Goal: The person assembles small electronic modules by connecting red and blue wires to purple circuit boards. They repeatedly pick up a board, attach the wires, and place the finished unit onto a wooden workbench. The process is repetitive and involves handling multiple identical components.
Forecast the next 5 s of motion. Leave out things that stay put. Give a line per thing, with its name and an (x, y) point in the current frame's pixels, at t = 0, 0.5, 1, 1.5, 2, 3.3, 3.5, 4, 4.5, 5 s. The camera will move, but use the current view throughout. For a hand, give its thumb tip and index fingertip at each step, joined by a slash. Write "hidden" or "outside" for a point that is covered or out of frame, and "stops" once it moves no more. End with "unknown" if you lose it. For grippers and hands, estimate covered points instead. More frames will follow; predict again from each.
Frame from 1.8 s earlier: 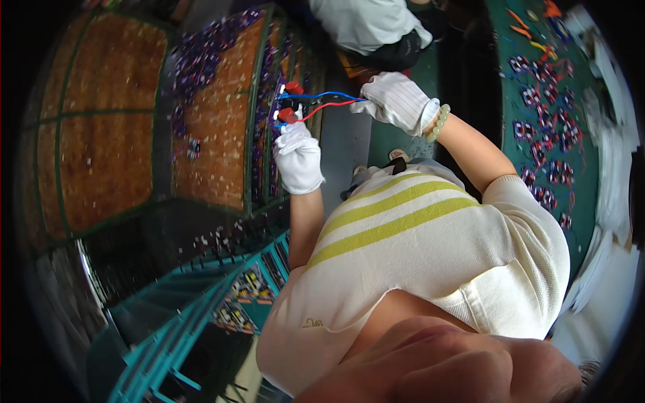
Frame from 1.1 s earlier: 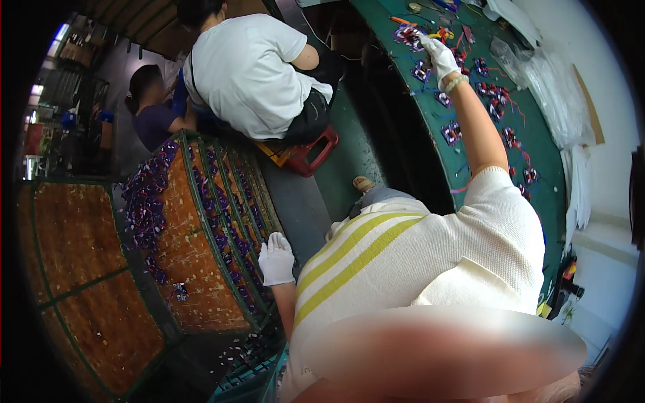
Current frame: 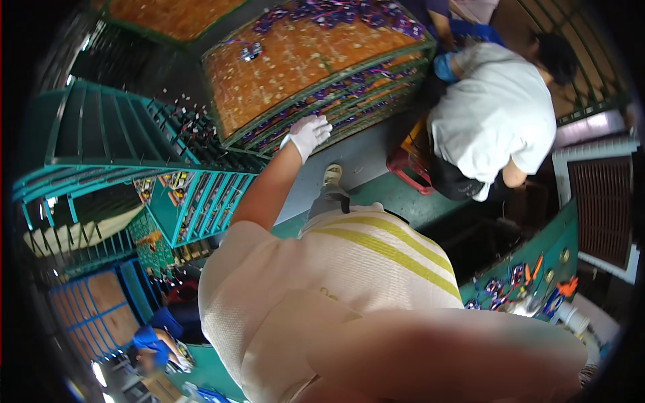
purple circuit board with red and blue wires: (251, 50) (260, 54) (272, 61) (301, 113) (348, 205) (364, 175) (358, 189) (364, 193) (353, 182) (347, 195)
left hand: (316, 117)/(317, 116) (261, 55)/(245, 59) (272, 58)/(270, 46) (312, 91)/(316, 78) (369, 189)/(367, 177) (348, 104)/(356, 135) (361, 129)/(377, 156) (359, 172)/(385, 176) (357, 176)/(369, 167) (351, 193)/(368, 179)
right hand: (532, 295)/(539, 300) (502, 252)/(496, 250) (399, 129)/(400, 130) (297, 120)/(296, 119) (400, 187)/(399, 182) (440, 204)/(438, 219) (438, 197)/(432, 204) (408, 141)/(412, 138) (343, 194)/(375, 189) (366, 188)/(364, 179)

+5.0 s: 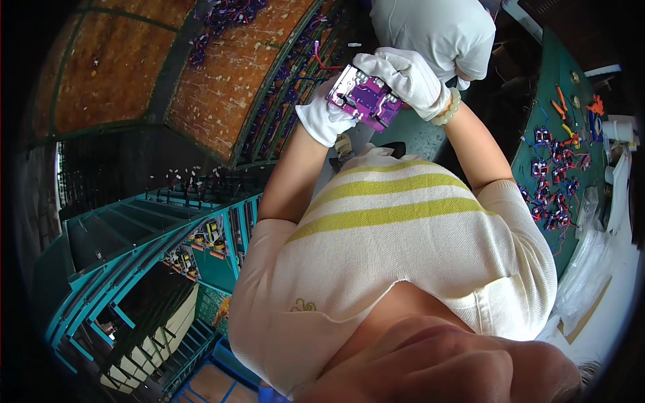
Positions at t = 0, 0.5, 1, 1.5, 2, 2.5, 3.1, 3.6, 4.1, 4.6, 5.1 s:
purple circuit board with red and blue wires: (365, 98) (386, 70) (381, 72) (383, 64) (377, 68) (371, 77) (360, 72) (482, 107) (565, 116) (546, 121) (546, 121)
left hand: (367, 106)/(373, 83) (327, 56)/(366, 66) (351, 56)/(359, 56) (403, 71)/(373, 42) (376, 71)/(367, 52) (368, 85)/(364, 59) (362, 83)/(393, 64) (447, 82)/(476, 116) (373, 103)/(394, 115) (322, 148)/(335, 140) (234, 71)/(233, 75)
right hand: (375, 67)/(369, 69) (401, 46)/(391, 39) (401, 48)/(392, 43) (411, 48)/(403, 37) (408, 43)/(395, 50) (415, 66)/(420, 47) (432, 99)/(436, 91) (538, 136)/(535, 125) (575, 132)/(575, 128) (555, 125)/(565, 128) (444, 152)/(443, 143)

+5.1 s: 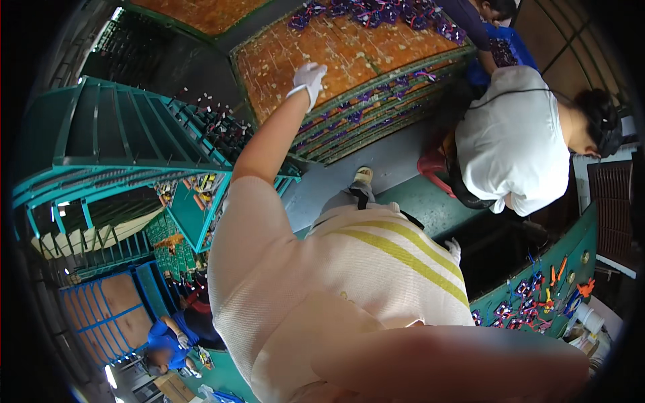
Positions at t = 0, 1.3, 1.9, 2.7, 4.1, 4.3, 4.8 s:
purple circuit board with red and blue wires: (299, 20) (291, 62) (292, 68) (407, 125) (377, 177) (343, 180) (310, 222)
left hand: (324, 66)/(320, 66) (278, 37)/(285, 32) (260, 70)/(260, 63) (349, 68)/(352, 66) (354, 115)/(363, 126) (325, 143)/(334, 138) (294, 181)/(293, 169)
right hand: (441, 250)/(446, 242) (372, 123)/(375, 117) (309, 65)/(296, 64) (451, 132)/(455, 85) (378, 196)/(363, 202) (362, 227)/(351, 224) (304, 207)/(301, 176)

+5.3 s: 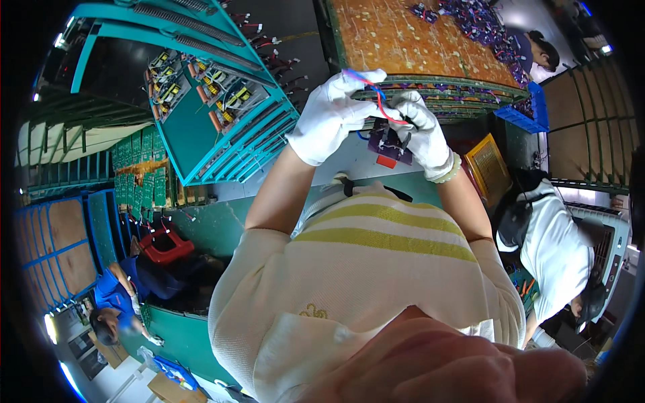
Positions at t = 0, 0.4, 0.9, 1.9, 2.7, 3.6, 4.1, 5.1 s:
purple circuit board with red and blue wires: (391, 143) (340, 141) (296, 96) (296, 122) (300, 129) (285, 119) (288, 129) (296, 135)
left hand: (369, 106)/(379, 80) (317, 119)/(317, 110) (252, 100)/(286, 103) (297, 115)/(294, 103) (272, 109)/(278, 106) (310, 128)/(309, 116) (311, 138)/(313, 125) (313, 130)/(319, 120)
right hand: (396, 124)/(391, 116) (343, 122)/(351, 124) (317, 83)/(311, 82) (313, 81)/(309, 63) (340, 83)/(326, 72) (279, 133)/(300, 101) (288, 130)/(301, 117) (315, 118)/(302, 115)

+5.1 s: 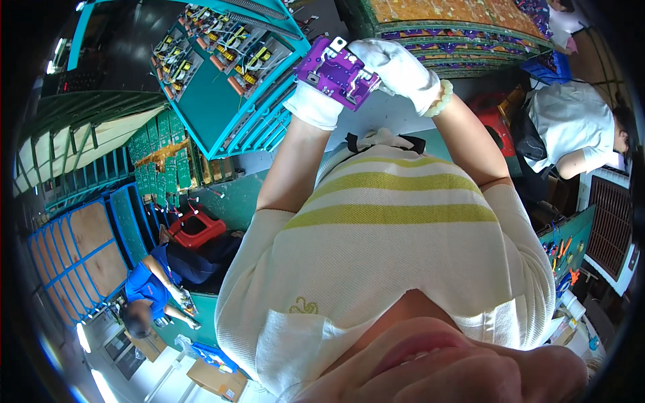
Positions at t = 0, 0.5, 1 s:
purple circuit board with red and blue wires: (338, 73) (351, 42) (329, 32)
left hand: (356, 68)/(360, 58) (275, 51)/(305, 60) (302, 26)/(316, 37)
right hand: (362, 49)/(343, 50) (376, 34)/(373, 33) (360, 42)/(354, 24)

